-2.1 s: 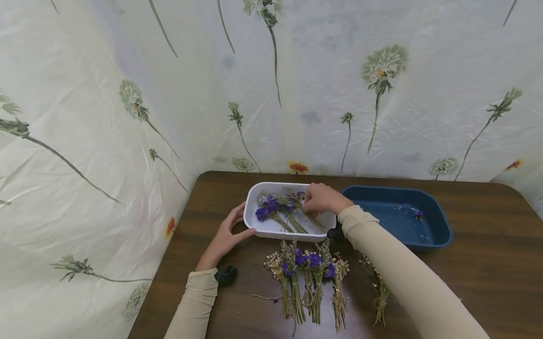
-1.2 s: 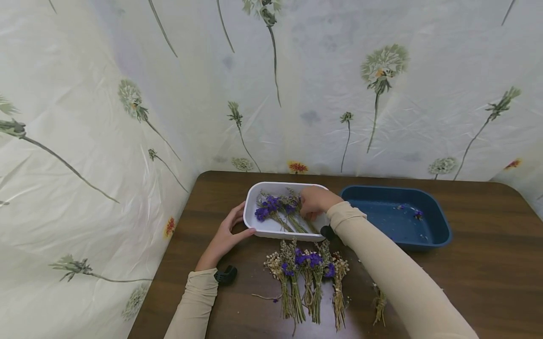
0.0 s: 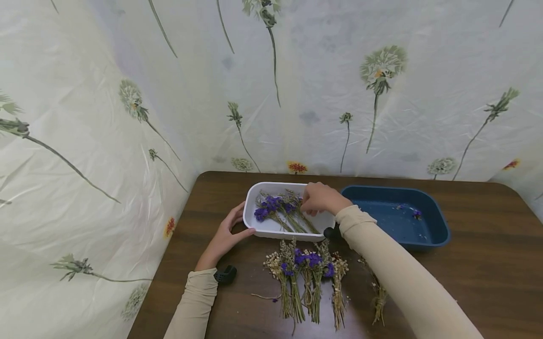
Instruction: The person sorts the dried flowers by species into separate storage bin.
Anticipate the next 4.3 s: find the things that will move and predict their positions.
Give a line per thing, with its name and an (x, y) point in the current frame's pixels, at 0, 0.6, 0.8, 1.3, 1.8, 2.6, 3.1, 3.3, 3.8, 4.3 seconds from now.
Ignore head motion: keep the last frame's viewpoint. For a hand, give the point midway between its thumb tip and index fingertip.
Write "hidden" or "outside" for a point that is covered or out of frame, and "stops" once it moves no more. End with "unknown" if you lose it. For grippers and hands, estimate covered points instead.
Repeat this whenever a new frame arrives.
right hand: (312, 209) (316, 203) (318, 204) (323, 213) (328, 223) (332, 254) (331, 274) (330, 280) (327, 289) (327, 288)

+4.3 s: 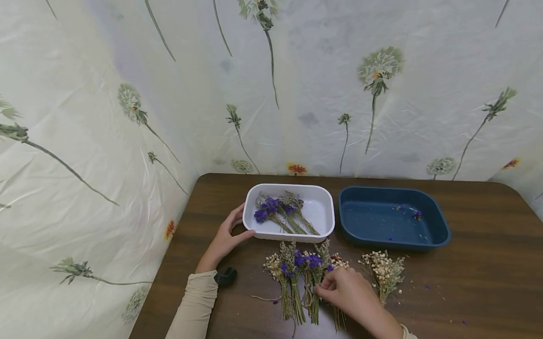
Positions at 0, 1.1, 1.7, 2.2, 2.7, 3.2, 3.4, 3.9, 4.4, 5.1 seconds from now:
purple dried flower bunch: (317, 278) (317, 276) (320, 273) (321, 275) (322, 276) (323, 274) (324, 271) (323, 265) (322, 246) (315, 223)
right hand: (327, 289) (328, 285) (331, 281) (333, 285) (335, 286) (335, 280) (335, 276) (335, 266) (335, 248) (330, 227)

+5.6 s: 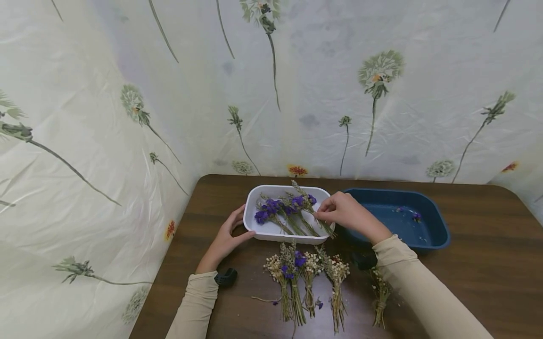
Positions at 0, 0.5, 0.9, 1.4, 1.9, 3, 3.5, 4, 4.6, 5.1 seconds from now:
purple dried flower bunch: (311, 211) (306, 207) (302, 208) stops
right hand: (325, 215) (319, 210) (317, 210) (315, 213) (316, 213) (315, 211) (312, 216) (309, 237) (307, 263) (304, 283)

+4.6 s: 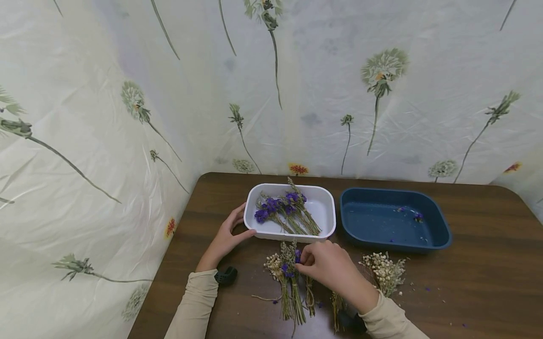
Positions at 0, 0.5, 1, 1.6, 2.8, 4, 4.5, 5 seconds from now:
purple dried flower bunch: (294, 279) (294, 279) (293, 279) (294, 277) (305, 255) (296, 220) (290, 217) (283, 219)
right hand: (308, 262) (304, 282) (304, 283) (306, 280) (318, 256) (311, 222) (307, 218) (297, 218)

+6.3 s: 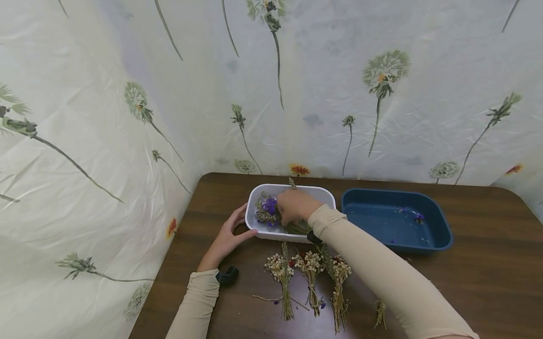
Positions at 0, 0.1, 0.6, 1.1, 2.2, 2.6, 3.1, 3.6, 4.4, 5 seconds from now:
left hand: (263, 215) (263, 215) (263, 215) (262, 215) (277, 258) (292, 275) (292, 276) (290, 278) (286, 277) (287, 274)
right hand: (296, 221) (296, 221) (297, 221) (298, 216) (405, 201) (446, 212) (449, 223) stops

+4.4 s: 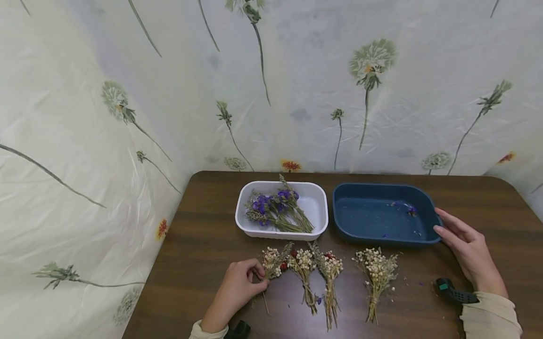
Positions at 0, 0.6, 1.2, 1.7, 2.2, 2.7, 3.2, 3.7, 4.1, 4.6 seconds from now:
white and red dried flower bunch: (271, 269) (271, 267) (273, 265) (279, 260) (292, 249) (309, 234) (327, 217) (344, 207) (361, 202) (376, 199)
left hand: (277, 275) (277, 272) (280, 270) (284, 266) (296, 254) (311, 238) (329, 224) (346, 213) (362, 208) (375, 202)

